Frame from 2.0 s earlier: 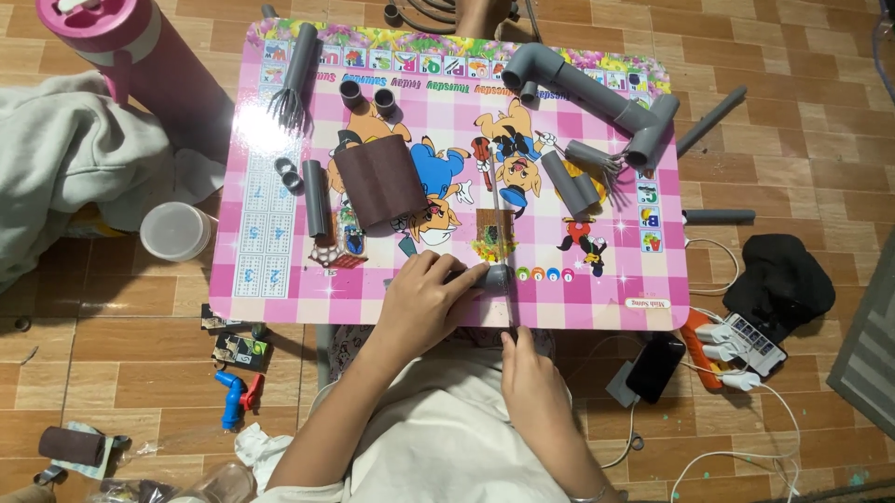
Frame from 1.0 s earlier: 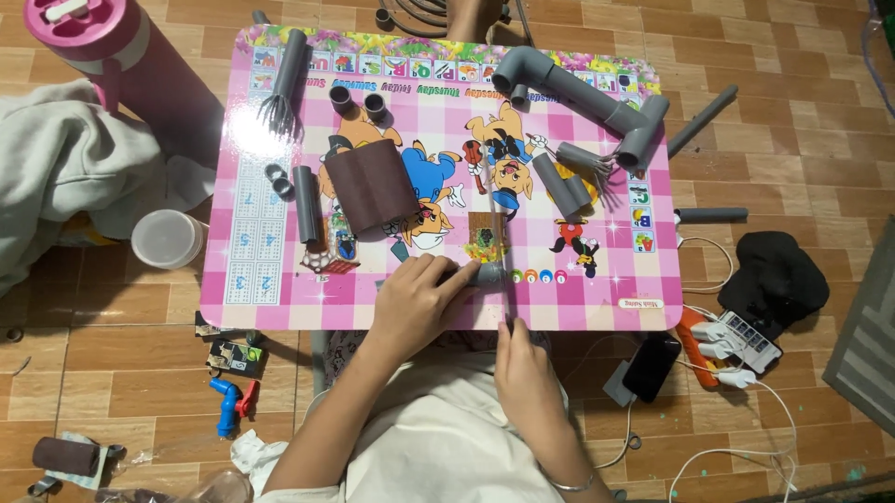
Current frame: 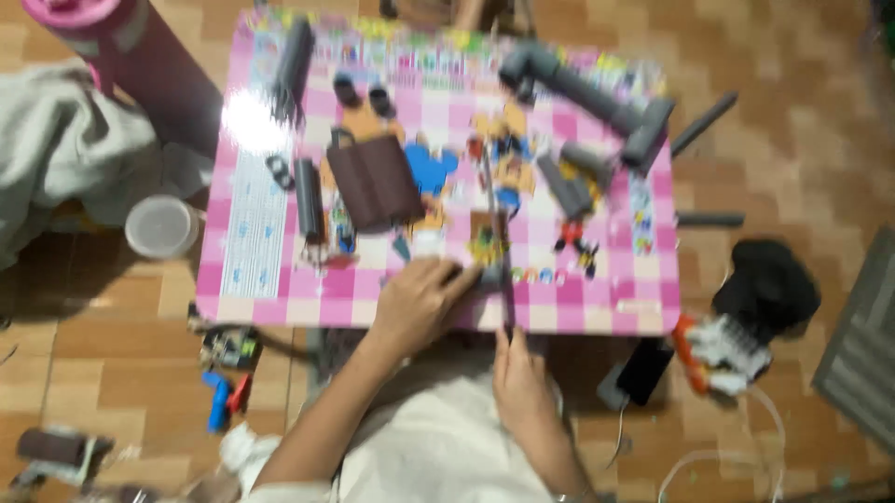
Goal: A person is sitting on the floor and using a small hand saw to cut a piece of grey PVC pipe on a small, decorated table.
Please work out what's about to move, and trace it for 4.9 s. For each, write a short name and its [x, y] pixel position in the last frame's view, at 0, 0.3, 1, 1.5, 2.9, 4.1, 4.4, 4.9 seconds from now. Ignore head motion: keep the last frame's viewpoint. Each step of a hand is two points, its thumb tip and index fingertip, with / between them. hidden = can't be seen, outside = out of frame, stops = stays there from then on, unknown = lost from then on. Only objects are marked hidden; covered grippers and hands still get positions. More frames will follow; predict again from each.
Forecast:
small hand saw: [499, 251] [499, 251] [501, 248] [497, 240] [492, 262] [478, 255] [474, 267] [486, 255]
left hand: [464, 281]/[478, 259] [465, 281]/[474, 255] [462, 290]/[485, 264] [465, 292]/[484, 263] [465, 309]/[479, 272] [450, 290]/[460, 260] [447, 278]/[458, 251] [472, 291]/[477, 260]
right hand: [501, 337]/[502, 335] [501, 348]/[503, 356] [501, 342]/[504, 344] [498, 327]/[499, 339] [486, 344]/[491, 351] [480, 328]/[491, 334] [478, 343]/[490, 353] [487, 339]/[496, 331]

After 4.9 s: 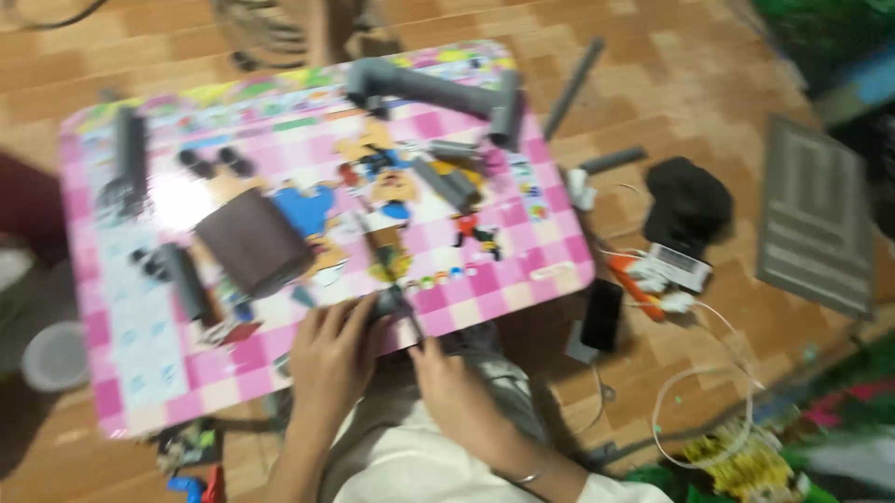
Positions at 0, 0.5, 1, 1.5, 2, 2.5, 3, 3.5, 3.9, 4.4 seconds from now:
small hand saw: [392, 279] [388, 283] [397, 275] [396, 294] [393, 269] [389, 294] [381, 299] [364, 279] [396, 281] [398, 283]
grey PVC pipe piece: [380, 306] [374, 305] [379, 309] [363, 298] [376, 309] [363, 299] [354, 296] [374, 321] stops
left hand: [377, 321]/[370, 291] [369, 319]/[366, 292] [375, 328]/[380, 295] [362, 307]/[358, 281] [372, 324]/[374, 296] [361, 314]/[354, 289] [359, 308]/[349, 288] [368, 335]/[366, 308] [377, 335]/[375, 308] [375, 331]/[371, 302]
right hand: [415, 360]/[424, 349] [415, 355]/[427, 360] [423, 358]/[430, 361] [430, 375]/[439, 374] [417, 347]/[428, 351] [423, 371]/[436, 373] [411, 362]/[427, 362] [400, 354]/[417, 360] [407, 356]/[422, 352] [417, 363]/[428, 360]

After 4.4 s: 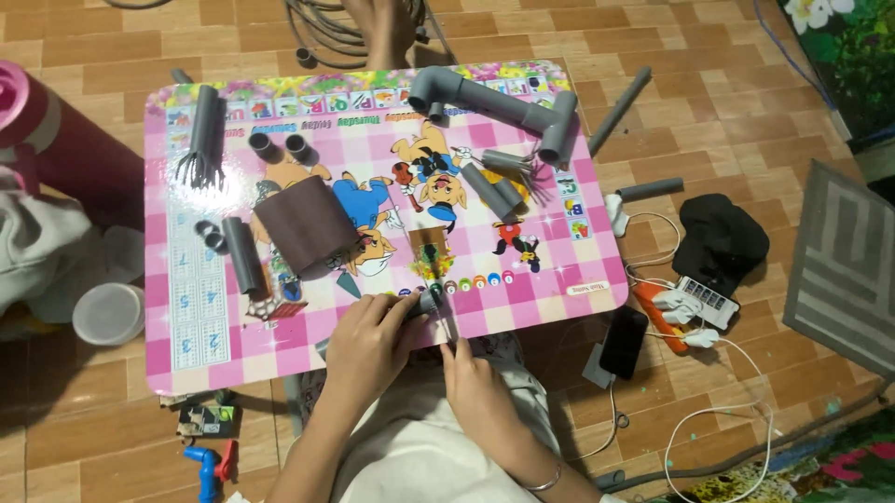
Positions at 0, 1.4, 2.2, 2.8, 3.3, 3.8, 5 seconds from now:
right hand: [446, 356]/[456, 356] [451, 337]/[460, 333] [451, 347]/[461, 348] [454, 355]/[457, 351] [451, 353]/[455, 353] [450, 355]/[456, 356] [454, 364]/[461, 362]

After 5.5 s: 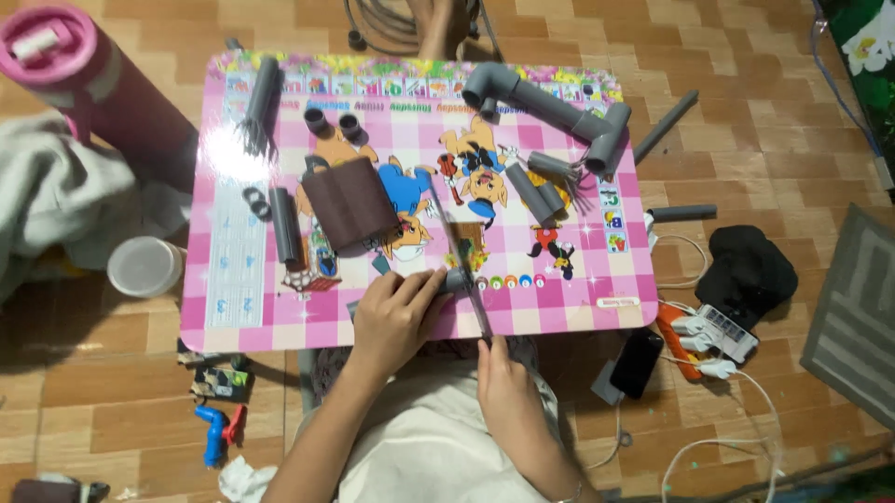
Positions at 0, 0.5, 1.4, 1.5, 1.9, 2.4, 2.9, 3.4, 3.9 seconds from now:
small hand saw: [463, 263] [460, 266] [457, 250] [458, 249] [457, 243] [455, 253] [461, 260] [464, 253] [459, 247]
grey PVC pipe piece: [446, 282] [443, 282] [445, 291] [445, 291] [446, 289] [446, 289] [446, 287] [451, 290] [454, 301]
right hand: [481, 359]/[486, 358] [477, 349]/[484, 351] [476, 335]/[477, 338] [477, 339]/[480, 342] [470, 328]/[481, 331] [474, 337]/[485, 337] [479, 341]/[488, 342] [478, 336]/[488, 337] [476, 334]/[486, 338]

